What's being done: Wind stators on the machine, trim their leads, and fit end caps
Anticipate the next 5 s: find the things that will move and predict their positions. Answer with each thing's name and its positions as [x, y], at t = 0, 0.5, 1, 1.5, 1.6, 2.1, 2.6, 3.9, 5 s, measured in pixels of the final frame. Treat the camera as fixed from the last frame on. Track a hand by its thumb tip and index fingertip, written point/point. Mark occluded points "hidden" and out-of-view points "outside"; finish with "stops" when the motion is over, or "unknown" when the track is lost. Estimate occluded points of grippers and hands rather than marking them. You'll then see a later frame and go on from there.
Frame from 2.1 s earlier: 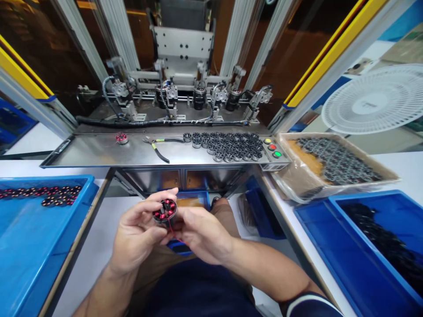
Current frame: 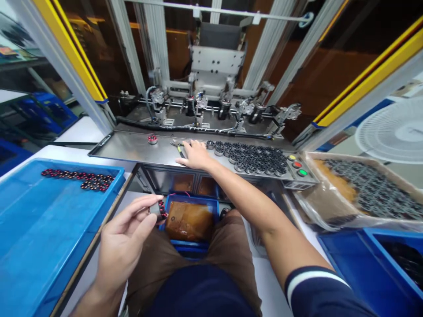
stator with red windings: [159, 209] [160, 210] [184, 207] [184, 210] [185, 210] [184, 213] [186, 215] [183, 222] [182, 224]
green and black cutting pliers: [181, 149] [199, 159] [214, 244] [214, 243] [214, 243] [214, 246] [213, 245] [226, 243] [220, 250]
left hand: [154, 214]/[152, 197] [154, 207]/[154, 198] [187, 212]/[182, 193] [188, 216]/[183, 196] [188, 216]/[185, 196] [181, 214]/[181, 201] [184, 220]/[187, 213] [182, 236]/[178, 215] [175, 235]/[176, 213]
right hand: [178, 159]/[184, 142] [200, 168]/[193, 157] [210, 267]/[200, 225] [212, 262]/[199, 226] [212, 261]/[200, 225] [216, 266]/[200, 227] [214, 264]/[200, 226] [227, 270]/[210, 226] [231, 291]/[201, 238]

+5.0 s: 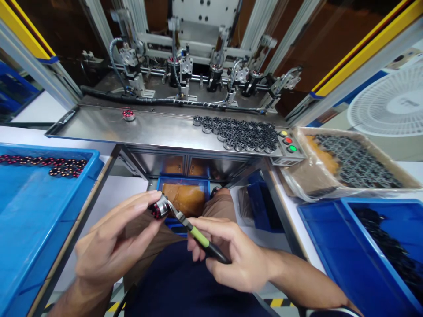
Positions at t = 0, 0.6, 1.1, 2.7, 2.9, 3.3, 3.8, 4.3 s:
stator with red windings: [159, 208] [153, 205] [132, 208] hidden hidden hidden hidden hidden
stator with red windings: [128, 114] [128, 114] [128, 114] [128, 114] [128, 114] [130, 113] [138, 187] [173, 208]
green and black cutting pliers: [196, 234] [199, 207] [183, 159] [160, 127] stops
left hand: [154, 219]/[149, 197] [153, 213]/[151, 200] [142, 219]/[130, 200] [105, 115]/[104, 110] [126, 117]/[122, 109] [139, 116]/[130, 107] [147, 189]/[131, 169] [177, 212]/[173, 196]
right hand: [212, 267]/[180, 222] [205, 242]/[185, 199] [188, 178]/[176, 147] [158, 131]/[164, 126] [158, 134]/[166, 128] [158, 133]/[165, 127] [153, 188]/[165, 186] [213, 217]/[212, 210]

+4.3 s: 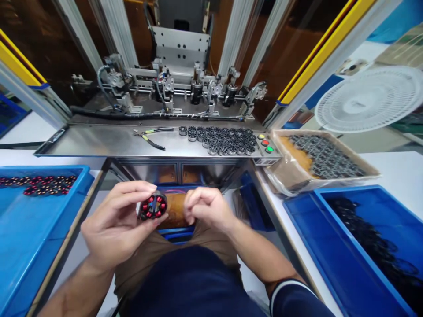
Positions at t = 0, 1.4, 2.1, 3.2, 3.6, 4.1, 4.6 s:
stator with red windings: [153, 207] [165, 202] [165, 213] [162, 216] [159, 212] [161, 214] [159, 215]
left hand: [160, 213]/[152, 196] [167, 210]/[162, 183] [172, 220]/[164, 198] [169, 222]/[161, 203] [167, 217]/[160, 196] [169, 221]/[161, 197] [167, 221]/[160, 200]
right hand: [192, 213]/[192, 208] [171, 221]/[182, 227] [181, 210]/[186, 219] [181, 192]/[181, 200] [176, 212]/[181, 217] [178, 213]/[181, 214] [178, 219]/[177, 222]

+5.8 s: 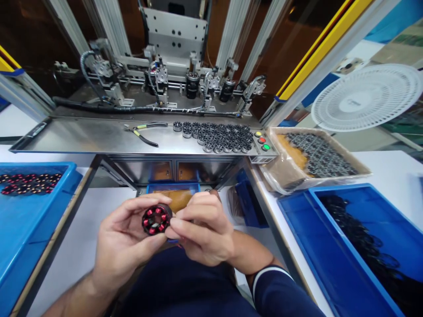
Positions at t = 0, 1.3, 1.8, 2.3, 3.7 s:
stator with red windings: [157, 220] [156, 214] [159, 215] [160, 217] [160, 212]
left hand: [167, 231]/[157, 203] [143, 231]/[133, 221] [163, 232]/[154, 209] [166, 227]/[151, 205] [160, 228]/[158, 202]
right hand: [176, 234]/[168, 235] [170, 211]/[171, 217] [174, 210]/[175, 218] [172, 201]/[173, 213] [176, 213]/[174, 213]

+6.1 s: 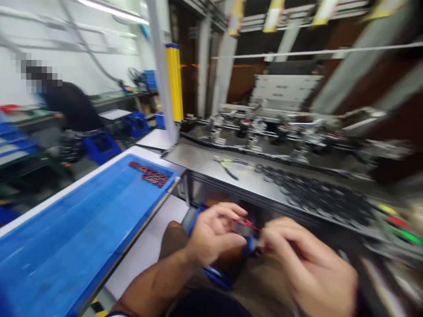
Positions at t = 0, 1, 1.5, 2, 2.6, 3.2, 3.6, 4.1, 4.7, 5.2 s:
stator with red windings: [243, 228] [251, 238] [258, 241] [246, 233] [236, 226] [217, 216] [222, 215] [238, 218] [238, 223] [238, 224]
green and black cutting pliers: [226, 165] [226, 165] [226, 165] [226, 165] [226, 165] [226, 166] [249, 168] [259, 276] [255, 267] [254, 268]
left hand: [249, 249]/[237, 223] [243, 247]/[249, 221] [252, 254]/[259, 231] unknown
right hand: [267, 236]/[265, 248] [256, 250]/[264, 230] [274, 251]/[276, 259] [282, 259]/[281, 266] [242, 185]/[246, 171] [224, 175]/[228, 164] [250, 168]/[244, 168] [257, 296]/[253, 248] [256, 286]/[252, 242] [257, 292]/[252, 243]

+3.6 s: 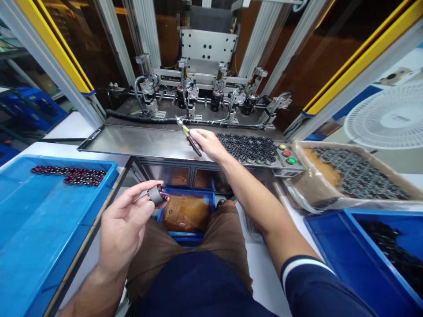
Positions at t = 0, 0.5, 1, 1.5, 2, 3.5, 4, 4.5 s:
stator with red windings: [157, 195] [176, 191] [176, 197] [175, 198] [179, 200] [178, 209] [175, 210] [179, 210]
green and black cutting pliers: [190, 137] [206, 233] [201, 228] [200, 229] [200, 227] [218, 234] [213, 237] [212, 235]
left hand: [154, 198]/[154, 183] [180, 196]/[175, 178] [180, 202]/[175, 183] [172, 200]/[171, 191] [177, 205]/[179, 196] [174, 217]/[180, 197] [169, 221]/[172, 196] [170, 223]/[172, 199]
right hand: [189, 136]/[185, 137] [207, 247]/[198, 212] [205, 241]/[193, 208] [206, 245]/[194, 209] [206, 241]/[194, 208] [232, 264]/[208, 218] [228, 279]/[200, 222] [228, 278]/[200, 221]

